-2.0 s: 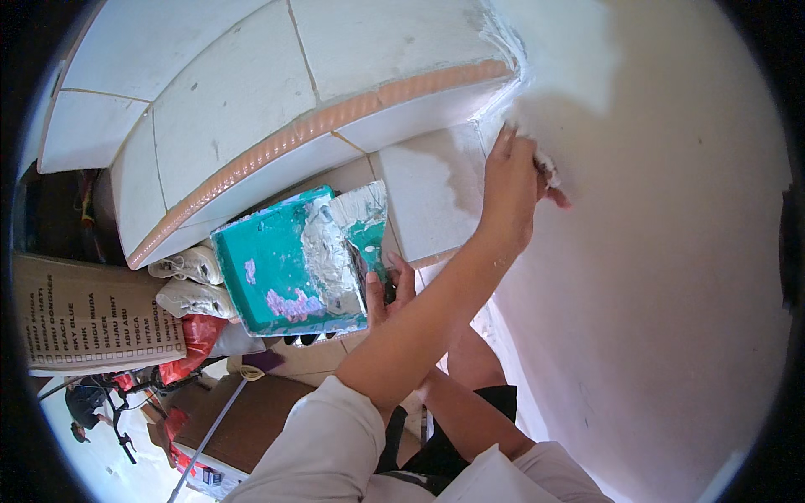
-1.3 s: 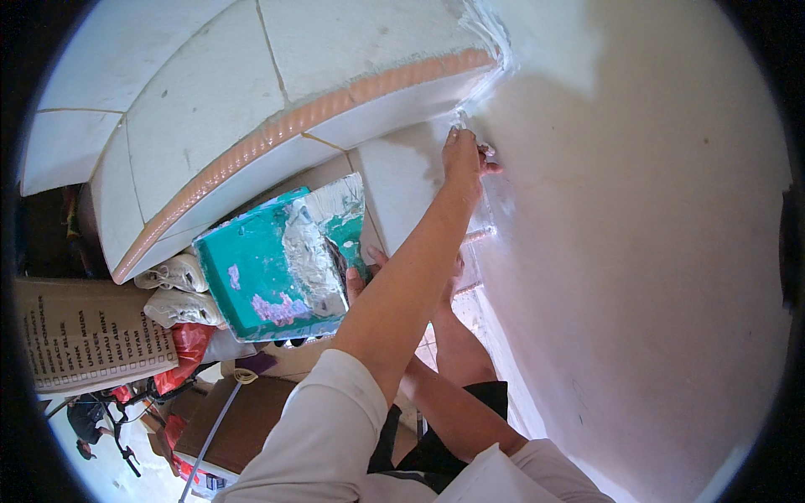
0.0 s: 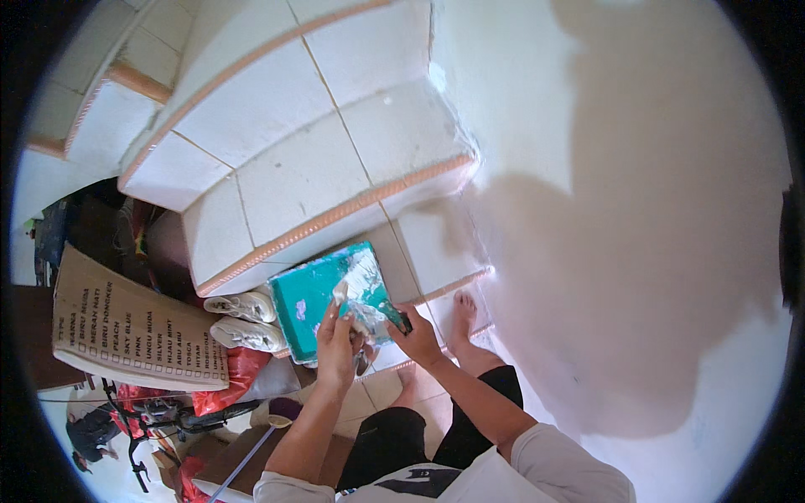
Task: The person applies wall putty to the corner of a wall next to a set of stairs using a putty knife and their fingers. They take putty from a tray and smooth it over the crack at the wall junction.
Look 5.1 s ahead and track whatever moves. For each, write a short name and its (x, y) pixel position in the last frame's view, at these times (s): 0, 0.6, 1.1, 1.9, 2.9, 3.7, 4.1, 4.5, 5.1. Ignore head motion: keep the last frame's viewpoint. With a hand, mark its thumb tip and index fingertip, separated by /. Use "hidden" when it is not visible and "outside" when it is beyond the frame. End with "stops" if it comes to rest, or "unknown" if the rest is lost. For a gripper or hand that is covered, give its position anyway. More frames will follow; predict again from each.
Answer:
green putty knife: (375, 302) (433, 305) (488, 338) (499, 296) (505, 282) (503, 274) (501, 270) (503, 267) (490, 259)
small putty-covered applicator: (347, 309) (314, 343) (309, 320) (391, 116) (442, 55) (450, 45) (451, 36) (453, 25) outside
left hand: (351, 316)/(346, 294) (322, 355)/(317, 327) (310, 323)/(316, 301) (374, 89)/(397, 103) (453, 48)/(448, 54) (468, 47)/(465, 50) (466, 37)/(458, 37) (457, 20)/(451, 22) outside
right hand: (389, 324)/(397, 307) (446, 347)/(460, 324) (494, 381)/(508, 358) (509, 339)/(521, 319) (515, 332)/(533, 308) (513, 322)/(530, 302) (512, 322)/(530, 301) (515, 316)/(533, 296) (505, 314)/(523, 293)

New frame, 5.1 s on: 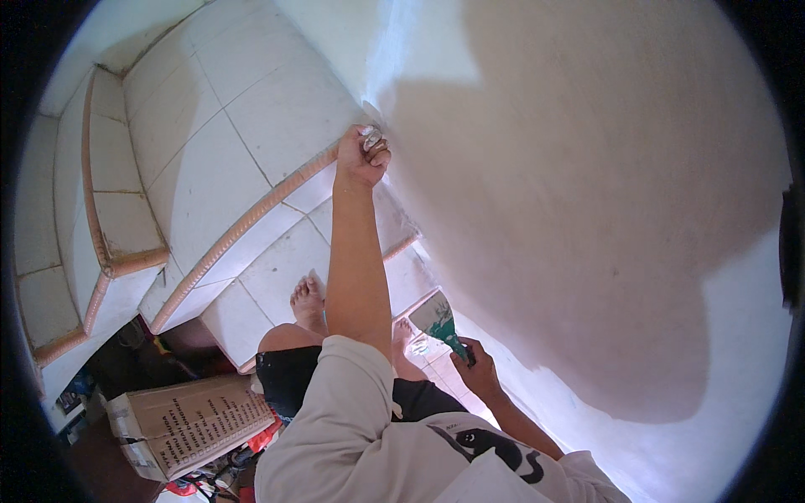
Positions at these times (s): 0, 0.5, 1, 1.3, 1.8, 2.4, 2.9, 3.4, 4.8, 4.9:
small putty-covered applicator: (371, 137) (384, 175) (384, 152) (393, 148) (396, 141) (383, 179) (386, 169) (371, 162) (386, 144) (387, 141)
left hand: (367, 126)/(363, 136) (381, 170)/(380, 175) (380, 147)/(379, 153) (385, 138)/(386, 145) (385, 129)/(388, 136) (389, 176)/(388, 176) (396, 170)/(393, 161) (382, 167)/(382, 166) (389, 153)/(389, 132) (389, 151)/(390, 131)
right hand: (454, 356)/(462, 341) (451, 357)/(460, 343) (451, 358)/(461, 344) (451, 358)/(460, 344) (455, 358)/(463, 344) (452, 360)/(460, 346) (454, 362)/(462, 349) (442, 359)/(451, 345) stops

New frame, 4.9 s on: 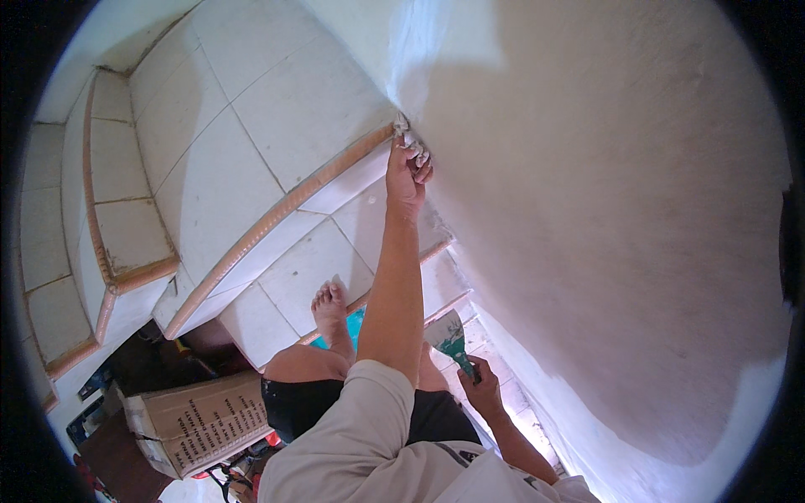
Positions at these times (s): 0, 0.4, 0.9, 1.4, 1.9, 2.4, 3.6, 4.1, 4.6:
small putty-covered applicator: (410, 140) (405, 131) hidden hidden hidden hidden hidden hidden (404, 175)
left hand: (413, 152)/(414, 128) (415, 150)/(398, 130) (416, 158)/(392, 131) (414, 182)/(391, 157) (416, 166)/(405, 137) (419, 170)/(403, 141) (412, 148)/(398, 122) (421, 177)/(410, 149) (412, 178)/(409, 179)

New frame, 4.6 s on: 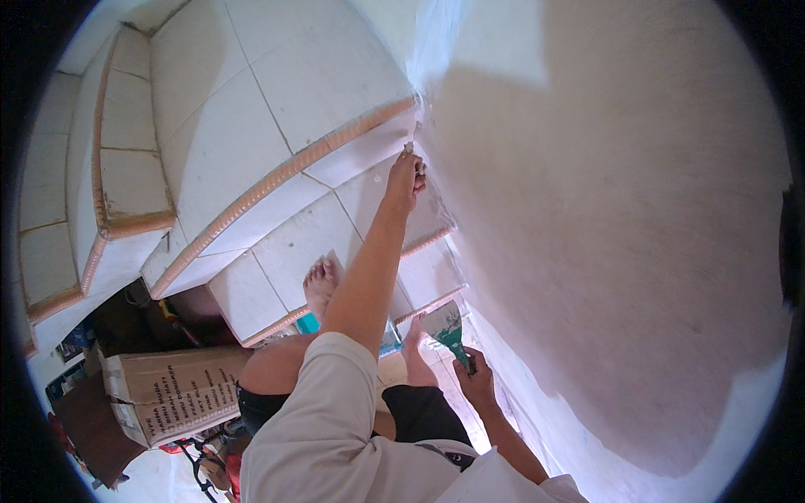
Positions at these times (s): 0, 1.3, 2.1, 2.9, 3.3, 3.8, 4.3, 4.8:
green putty knife: (449, 336) (444, 304) (453, 328) stops
small putty-covered applicator: (411, 155) (328, 281) (381, 318) (376, 311) (376, 315) (390, 337) (389, 337) (383, 331)
left hand: (419, 159)/(416, 160) (334, 291)/(337, 278) (395, 319)/(375, 310) (389, 309)/(381, 309) (388, 311)/(381, 317) (402, 337)/(387, 336) (402, 334)/(389, 336) (386, 335)/(375, 322)
right hand: (456, 362)/(465, 351) (456, 335)/(459, 319) (462, 350)/(466, 340) (454, 346)/(459, 337) stops

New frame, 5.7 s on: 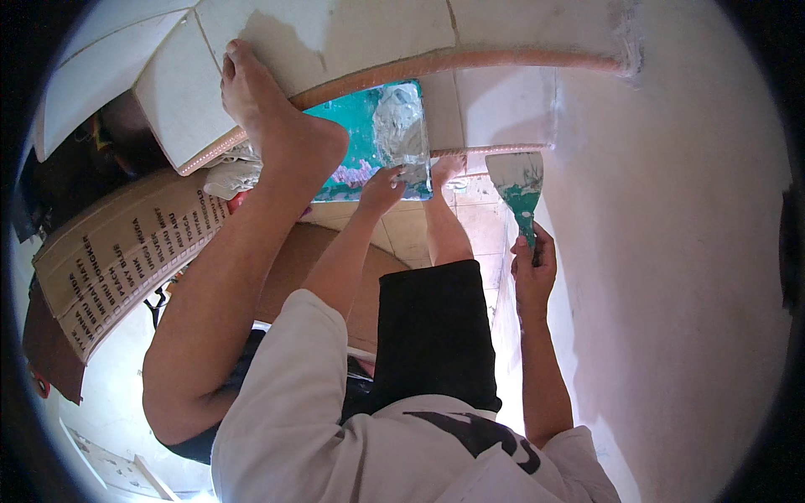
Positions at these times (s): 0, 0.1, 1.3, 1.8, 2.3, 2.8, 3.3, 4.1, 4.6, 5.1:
green putty knife: (521, 201) (528, 204) (555, 210) (552, 182) (556, 180) (572, 184) (573, 176) (566, 171) (552, 174) (551, 168)
small putty-covered applicator: (405, 176) (403, 172) outside outside hidden hidden hidden hidden outside hidden
left hand: (400, 179)/(402, 164) (406, 165)/(408, 167) outside outside unknown
right hand: (522, 239)/(528, 227) (526, 240)/(532, 228) (528, 259)/(539, 244) (525, 237)/(536, 222) (526, 233)/(540, 222) (541, 241)/(557, 227) (545, 235)/(562, 222) (533, 226)/(552, 213) (525, 226)/(542, 214) (526, 221)/(542, 211)

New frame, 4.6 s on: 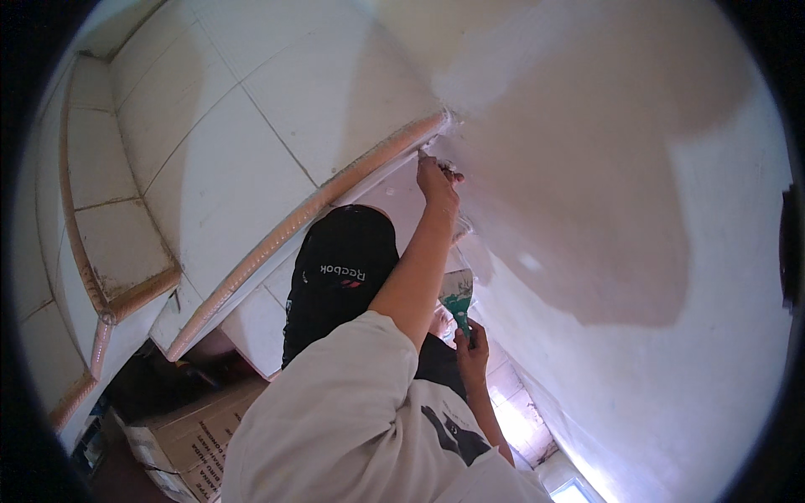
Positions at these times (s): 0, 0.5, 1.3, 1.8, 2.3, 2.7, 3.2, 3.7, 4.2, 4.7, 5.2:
small putty-covered applicator: (441, 165) (446, 151) (437, 169) (437, 159) (446, 151) (454, 144) (465, 140) (484, 160) (437, 171) (436, 157) (450, 145)
left hand: (430, 157)/(433, 155) (438, 138)/(444, 145) (424, 156)/(431, 157) (426, 147)/(431, 151) (438, 137)/(444, 139) (448, 132)/(455, 136) (456, 129)/(465, 137) (468, 145)/(478, 146) (429, 161)/(429, 163) (429, 147)/(430, 154) (444, 134)/(445, 142)

